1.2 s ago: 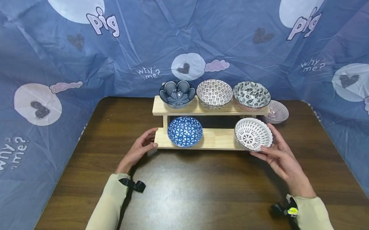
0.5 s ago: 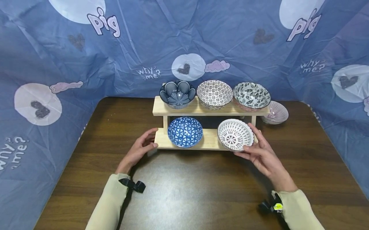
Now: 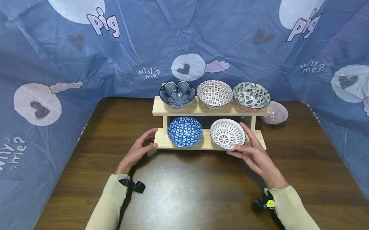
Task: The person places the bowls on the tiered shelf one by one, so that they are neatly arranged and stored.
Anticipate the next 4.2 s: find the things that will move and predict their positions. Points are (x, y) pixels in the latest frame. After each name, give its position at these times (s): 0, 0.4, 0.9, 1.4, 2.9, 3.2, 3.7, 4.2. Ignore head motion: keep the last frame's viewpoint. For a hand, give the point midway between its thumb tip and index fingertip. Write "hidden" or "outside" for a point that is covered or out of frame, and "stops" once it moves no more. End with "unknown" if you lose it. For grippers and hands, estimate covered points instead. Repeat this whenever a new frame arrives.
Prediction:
right hand: (233, 132) (230, 132) (228, 131) (228, 131) (259, 132) (270, 132) (280, 130) (280, 126)

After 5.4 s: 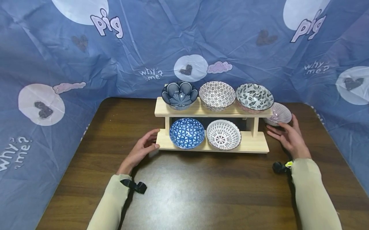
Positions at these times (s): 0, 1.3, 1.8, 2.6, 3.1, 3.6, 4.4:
pink striped bowl: (278, 115) (280, 116) (284, 120) (292, 128) (293, 133) (289, 136) (272, 138)
right hand: (278, 117) (280, 118) (285, 122) (294, 131) (295, 136) (292, 139) (277, 139)

